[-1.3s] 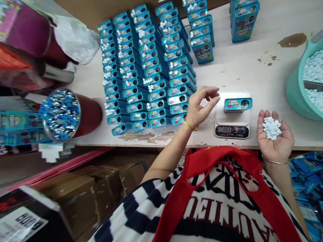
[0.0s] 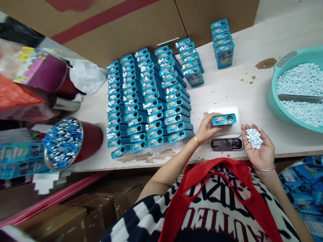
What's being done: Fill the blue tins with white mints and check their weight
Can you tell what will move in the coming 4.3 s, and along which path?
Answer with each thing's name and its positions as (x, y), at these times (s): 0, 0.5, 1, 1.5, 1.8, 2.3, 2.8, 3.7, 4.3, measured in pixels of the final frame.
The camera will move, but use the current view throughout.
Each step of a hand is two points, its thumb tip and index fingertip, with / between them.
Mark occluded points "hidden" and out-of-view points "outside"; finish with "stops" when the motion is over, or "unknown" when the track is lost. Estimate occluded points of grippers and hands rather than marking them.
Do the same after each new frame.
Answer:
blue mint tin: (224, 120) (225, 120) (225, 120) (225, 120) (225, 120) (225, 120) (225, 120) (225, 120) (229, 60)
handful of white mints: (254, 138) (254, 156) (253, 154) (253, 153) (256, 150) (257, 150) (256, 149) (256, 148) (261, 144)
left hand: (225, 127)/(222, 116) (251, 159)/(249, 157) (253, 164)/(252, 162) (232, 124)/(230, 116) (219, 123)/(215, 114) (215, 119)/(215, 113) (220, 126)/(217, 111) (221, 125)/(220, 111) (229, 63)/(230, 54)
right hand: (260, 130)/(255, 127) (253, 145)/(247, 141) (254, 150)/(249, 146) (256, 145)/(252, 141) (261, 143)/(256, 139) (262, 142)/(257, 138) (262, 141)/(256, 138) (261, 141)/(257, 138) (265, 138)/(263, 132)

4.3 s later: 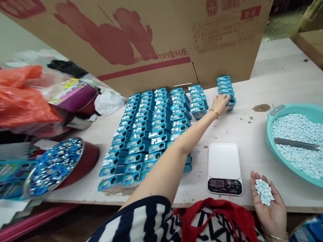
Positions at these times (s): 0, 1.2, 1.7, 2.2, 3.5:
blue mint tin: (198, 111) (235, 156) (228, 158) (228, 158) (295, 129)
handful of white mints: (264, 192) (261, 203) hidden hidden (307, 146)
left hand: (230, 106)/(231, 99) (236, 173)/(235, 164) (256, 224)/(254, 220) unknown
right hand: (268, 184)/(264, 176) (265, 193)/(260, 187) (254, 200)/(249, 194) (247, 201)/(241, 195) (319, 138)/(316, 133)

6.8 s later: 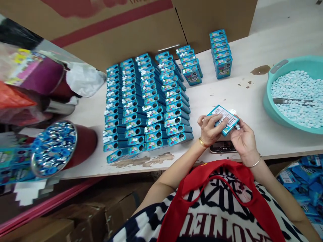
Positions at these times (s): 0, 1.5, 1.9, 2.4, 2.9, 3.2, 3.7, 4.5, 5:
blue mint tin: (224, 120) (218, 123) (218, 123) (228, 127) (225, 125) (223, 121) (223, 121) (223, 121) (224, 110)
small bunch of white mints: (237, 126) (251, 137) (250, 136) (239, 138) (238, 135) (242, 137) hidden hidden (252, 146)
left hand: (223, 124)/(228, 119) (194, 117)/(195, 111) (210, 122)/(210, 115) (227, 131)/(227, 122) (225, 129)/(223, 121) (226, 127)/(220, 116) (251, 157)/(249, 157) (247, 151)/(248, 150) (225, 113)/(225, 104)
right hand: (239, 117)/(238, 114) (252, 133)/(250, 129) (250, 132)/(249, 129) (241, 129)/(238, 129) (240, 128)/(236, 126) (244, 132)/(239, 128) (249, 145)/(245, 139) (248, 145)/(246, 142) (255, 140)/(252, 137)

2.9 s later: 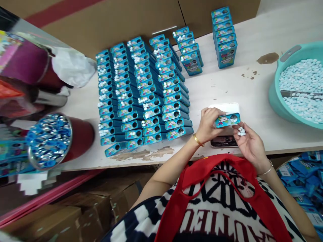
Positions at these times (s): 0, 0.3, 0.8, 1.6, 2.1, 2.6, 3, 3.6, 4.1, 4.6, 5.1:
blue mint tin: (227, 120) (225, 116) (225, 116) (225, 116) (226, 105) (229, 59) stops
blue mint tin: (192, 64) (192, 64) (192, 64) (192, 64) (192, 64) (192, 64) (194, 61) (236, 115) (232, 115) stops
small bunch of white mints: (241, 131) (245, 133) hidden hidden (255, 143) (259, 139) (252, 136) (254, 145) hidden hidden hidden
left hand: (228, 124)/(226, 116) (229, 123)/(222, 111) (254, 154)/(251, 153) (250, 149)/(251, 147) (228, 107)/(228, 97) (228, 58)/(230, 44) (196, 60)/(197, 61) (235, 117)/(234, 115) (254, 157)/(253, 155) (252, 159)/(252, 157) (250, 154)/(251, 152)
right hand: (244, 124)/(239, 122) (247, 128)/(242, 124) (251, 141)/(248, 135) (251, 141)/(249, 138) (258, 136)/(256, 134) (264, 134)/(261, 130) (255, 130)/(252, 128) (256, 139)/(252, 134) (252, 144)/(247, 142) (247, 150)/(244, 146) (247, 145)/(246, 146)

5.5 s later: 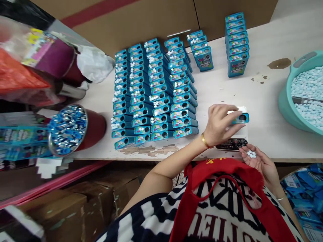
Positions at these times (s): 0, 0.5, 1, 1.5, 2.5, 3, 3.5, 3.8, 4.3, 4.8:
blue mint tin: (240, 119) (240, 119) (240, 97) (238, 71) stops
blue mint tin: (204, 59) (204, 59) (204, 59) (204, 59) (210, 60) (244, 119) (238, 119) (238, 119) (238, 119) (249, 116)
small bunch of white mints: (251, 154) (251, 153) (254, 149) (256, 145) (256, 144) (259, 152) (257, 150) (256, 149) (255, 146) (261, 132)
left hand: (243, 125)/(240, 114) (247, 138)/(247, 116) (244, 100)/(242, 90) (239, 73)/(239, 64) (215, 64)/(213, 64) (247, 125)/(245, 120) (264, 162)/(261, 160) (261, 163)/(258, 162) (248, 143)/(240, 120) (243, 125)/(250, 121)
right hand: (253, 148)/(249, 145) (253, 147)/(246, 143) (256, 143)/(249, 140) (257, 140)/(251, 137) (258, 139)/(252, 136) (261, 147)/(255, 142) (267, 150)/(253, 145) (263, 151)/(250, 148) (261, 140)/(255, 136) (268, 123)/(265, 121)

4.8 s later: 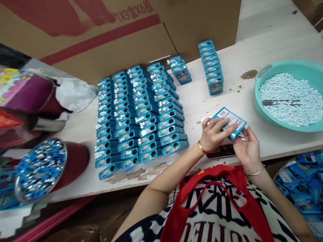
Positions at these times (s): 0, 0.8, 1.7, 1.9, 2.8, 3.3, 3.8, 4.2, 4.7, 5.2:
blue mint tin: (216, 86) (216, 86) (216, 86) (216, 86) (216, 86) (216, 86) (216, 86) (224, 95) (218, 90) (218, 90)
blue mint tin: (230, 123) (221, 127) (219, 127) (219, 127) (219, 127) (219, 127) (219, 127) hidden hidden hidden
small bunch of white mints: (242, 135) (241, 137) hidden hidden (241, 149) (252, 150) (250, 150) (248, 147) (248, 144) (247, 144)
left hand: (226, 132)/(232, 126) (219, 131)/(217, 123) (244, 164)/(244, 162) (245, 166)/(246, 163) (221, 129)/(221, 125) (197, 121)/(197, 121) (208, 126)/(207, 121) (222, 100)/(221, 92) (194, 68)/(191, 62) (184, 74)/(186, 73)
right hand: (247, 127)/(243, 125) (244, 132)/(240, 128) (244, 152)/(236, 149) (244, 155)/(240, 152) (244, 143)/(238, 140) (254, 144)/(248, 141) (251, 143)/(245, 140) (249, 142)/(244, 138) (249, 141)/(246, 136) (249, 139)/(245, 136)

